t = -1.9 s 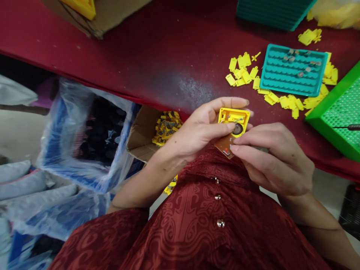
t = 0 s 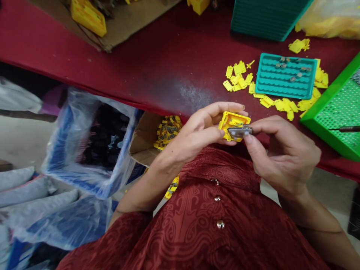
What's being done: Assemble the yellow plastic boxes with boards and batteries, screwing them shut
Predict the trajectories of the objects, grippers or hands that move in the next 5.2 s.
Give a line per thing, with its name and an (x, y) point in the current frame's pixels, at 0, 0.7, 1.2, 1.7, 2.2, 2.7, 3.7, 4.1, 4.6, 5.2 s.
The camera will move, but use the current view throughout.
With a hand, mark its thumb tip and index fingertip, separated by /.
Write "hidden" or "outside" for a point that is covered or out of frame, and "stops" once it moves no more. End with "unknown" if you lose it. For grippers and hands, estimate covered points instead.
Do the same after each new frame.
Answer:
yellow plastic box: (234, 123) (235, 124) (238, 123) (238, 119) (241, 117) (242, 114) (241, 101) (237, 92) (245, 90) (272, 101)
small circuit board: (240, 131) (242, 130) (247, 129) (245, 129) (243, 130) (245, 124) (247, 107) (240, 93) (257, 85) (287, 87)
left hand: (241, 133)/(243, 110) (247, 137)/(248, 111) (255, 143)/(250, 111) (253, 134)/(249, 108) (250, 131)/(250, 104) (252, 133)/(254, 104) (249, 123)/(252, 91) (240, 108)/(247, 86) (247, 104)/(254, 83) (305, 92)/(276, 92)
right hand: (244, 135)/(246, 137) (247, 133)/(247, 136) (251, 133)/(252, 133) (252, 131)/(250, 135) (252, 129)/(246, 133) (258, 119)/(244, 122) (254, 102)/(239, 104) (248, 90)/(239, 86) (266, 84)/(263, 85) (301, 87)/(301, 86)

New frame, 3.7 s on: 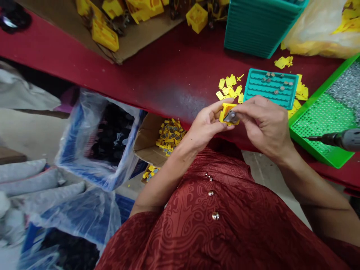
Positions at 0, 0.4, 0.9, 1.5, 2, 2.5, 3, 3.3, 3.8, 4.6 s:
yellow plastic box: (228, 112) (225, 103) (231, 102) (251, 114) (260, 112) (264, 117) (262, 120) (259, 122) (258, 124) (252, 123)
small circuit board: (231, 117) (226, 106) (238, 100) (257, 105) (260, 126) (261, 129) (262, 130) (263, 127) (262, 124) (254, 124)
left hand: (233, 130)/(238, 103) (226, 118)/(235, 98) (231, 115)/(240, 96) (270, 110)/(257, 105) (266, 124)/(270, 105) (271, 117)/(271, 112) (264, 125)/(272, 108) (262, 135)/(273, 109) (267, 122)/(267, 108) (268, 119)/(259, 109)
right hand: (237, 113)/(225, 114) (232, 103)/(225, 100) (245, 100)/(244, 100) (267, 106)/(266, 106) (270, 125)/(263, 127) (268, 129)/(264, 129) (270, 130)/(267, 132) (271, 125)/(265, 126) (272, 121)/(265, 119) (263, 119)/(260, 120)

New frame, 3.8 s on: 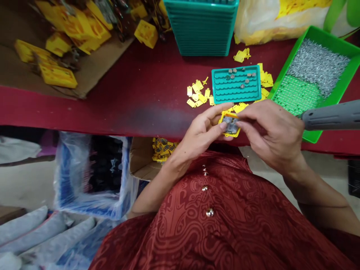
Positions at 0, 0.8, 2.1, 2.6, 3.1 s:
yellow plastic box: (229, 124) (225, 123) (240, 124) (244, 129) (248, 128)
small circuit board: (231, 125) (226, 124) (239, 126) (244, 129) (249, 128)
grey electric screwdriver: (333, 116) (333, 116) (355, 110) outside outside
left hand: (234, 121)/(234, 106) (235, 119)/(229, 107) (248, 128)/(241, 112) (259, 130)/(248, 121) (264, 129)/(250, 120)
right hand: (238, 120)/(231, 120) (232, 118)/(230, 119) (354, 114)/outside outside outside

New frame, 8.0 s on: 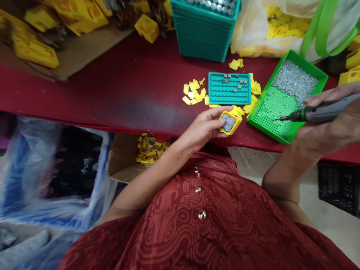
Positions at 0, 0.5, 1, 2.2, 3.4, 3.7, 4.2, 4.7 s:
yellow plastic box: (230, 121) (203, 115) (197, 117) (198, 111) stops
left hand: (228, 121)/(233, 110) (206, 98)/(216, 110) (202, 110)/(206, 113) (204, 108)/(202, 102) (203, 116)/(202, 101) (203, 114)/(202, 101) (202, 111)/(200, 95) (207, 116)/(204, 104)

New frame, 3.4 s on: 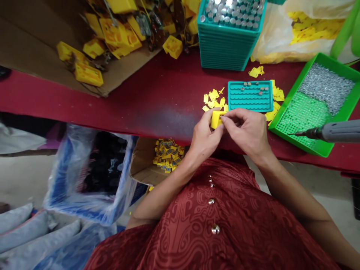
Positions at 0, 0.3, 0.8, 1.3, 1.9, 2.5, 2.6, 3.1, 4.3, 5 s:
yellow plastic box: (218, 119) (219, 120) (218, 117) (219, 119) (225, 123) (224, 119) (223, 118) (228, 127) (217, 111) (221, 122)
left hand: (223, 124)/(221, 109) (223, 122)/(221, 110) (223, 120)/(220, 104) (229, 125)/(224, 112) (236, 126)/(228, 118) (234, 127)/(223, 112) (234, 125)/(223, 111) (240, 132)/(230, 123) (221, 109)/(216, 104) (224, 117)/(223, 117)
right hand: (224, 119)/(219, 120) (232, 118)/(223, 117) (225, 115)/(220, 118) (226, 118)/(223, 123) (231, 117)/(222, 119) (231, 119)/(225, 120) (232, 117)/(225, 118) (230, 123)/(227, 125) (234, 113)/(227, 115) (228, 113)/(223, 114)

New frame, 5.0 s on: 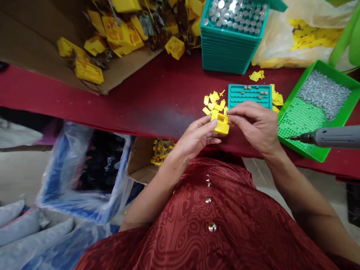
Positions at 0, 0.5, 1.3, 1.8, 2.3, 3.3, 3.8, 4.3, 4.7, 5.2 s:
yellow plastic box: (220, 124) (223, 131) (221, 130) (199, 125) (208, 125) (210, 123) (212, 122) (219, 122) (224, 127) (223, 128)
silver button batteries: (227, 116) (224, 119) (221, 125) (215, 123) (209, 122) (209, 119) (210, 120) (214, 121) (216, 122) (220, 124)
silver button battery: hidden hidden hidden hidden hidden hidden (228, 113) (221, 121) (222, 123) (223, 125)
left hand: (224, 120)/(223, 119) (227, 125)/(226, 127) (222, 125)/(223, 126) (200, 123)/(200, 118) (213, 127)/(214, 117) (212, 118)/(212, 115) (213, 120)/(213, 112) (226, 126)/(221, 113) (230, 133)/(228, 118) (228, 124)/(228, 120)
right hand: (227, 115)/(223, 116) (226, 123)/(222, 127) (228, 121)/(222, 124) (217, 116)/(218, 123) (215, 121)/(213, 123) (243, 91)/(243, 93) (229, 110)/(228, 114) (223, 121)/(223, 126) (221, 128)/(235, 123) (239, 122)/(240, 124)

